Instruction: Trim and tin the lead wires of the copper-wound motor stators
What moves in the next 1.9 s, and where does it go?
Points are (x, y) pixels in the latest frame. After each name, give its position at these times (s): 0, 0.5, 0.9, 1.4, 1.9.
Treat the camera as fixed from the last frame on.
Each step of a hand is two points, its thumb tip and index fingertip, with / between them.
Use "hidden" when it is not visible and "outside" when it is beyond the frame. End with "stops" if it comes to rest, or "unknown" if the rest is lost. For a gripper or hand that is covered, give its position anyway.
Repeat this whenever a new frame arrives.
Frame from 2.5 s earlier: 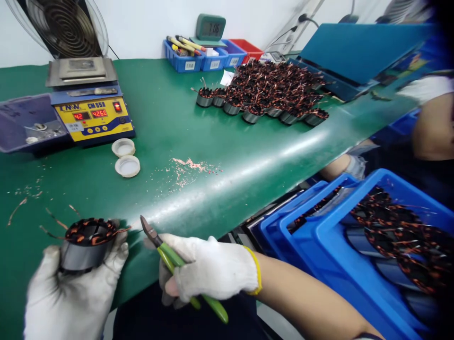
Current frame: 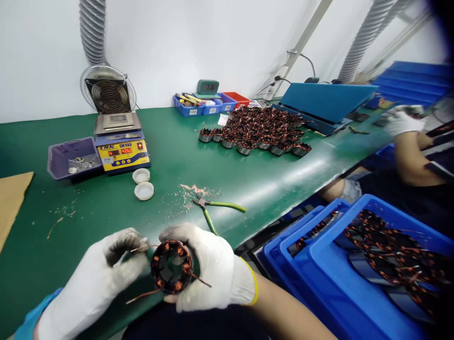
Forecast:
copper-wound motor stator: (172, 266) (174, 263) (174, 257) (172, 241) (159, 184)
left hand: (146, 253)/(137, 250) (148, 264)/(135, 277) (148, 252)/(144, 274) (150, 259)/(139, 256) (157, 251)/(150, 252)
right hand: (163, 314)/(163, 242) (165, 308)/(164, 240) (164, 299)/(166, 234) (163, 272)/(164, 219) (153, 201)/(157, 177)

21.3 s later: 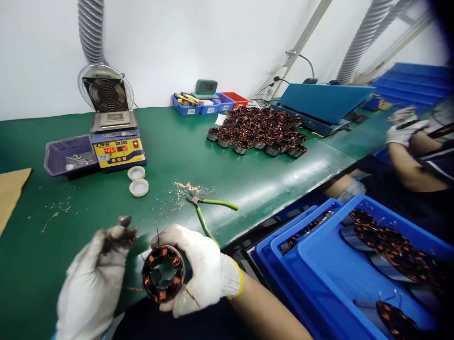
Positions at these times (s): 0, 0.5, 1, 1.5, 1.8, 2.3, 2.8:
copper-wound motor stator: (165, 273) (176, 277) (178, 273) (179, 261) (170, 205) (156, 182) (157, 173)
right hand: (152, 320)/(161, 269) (172, 324)/(157, 251) (173, 313)/(163, 244) (172, 304)/(165, 233) (164, 227)/(164, 188) (151, 198)/(151, 176) (151, 186)/(150, 163)

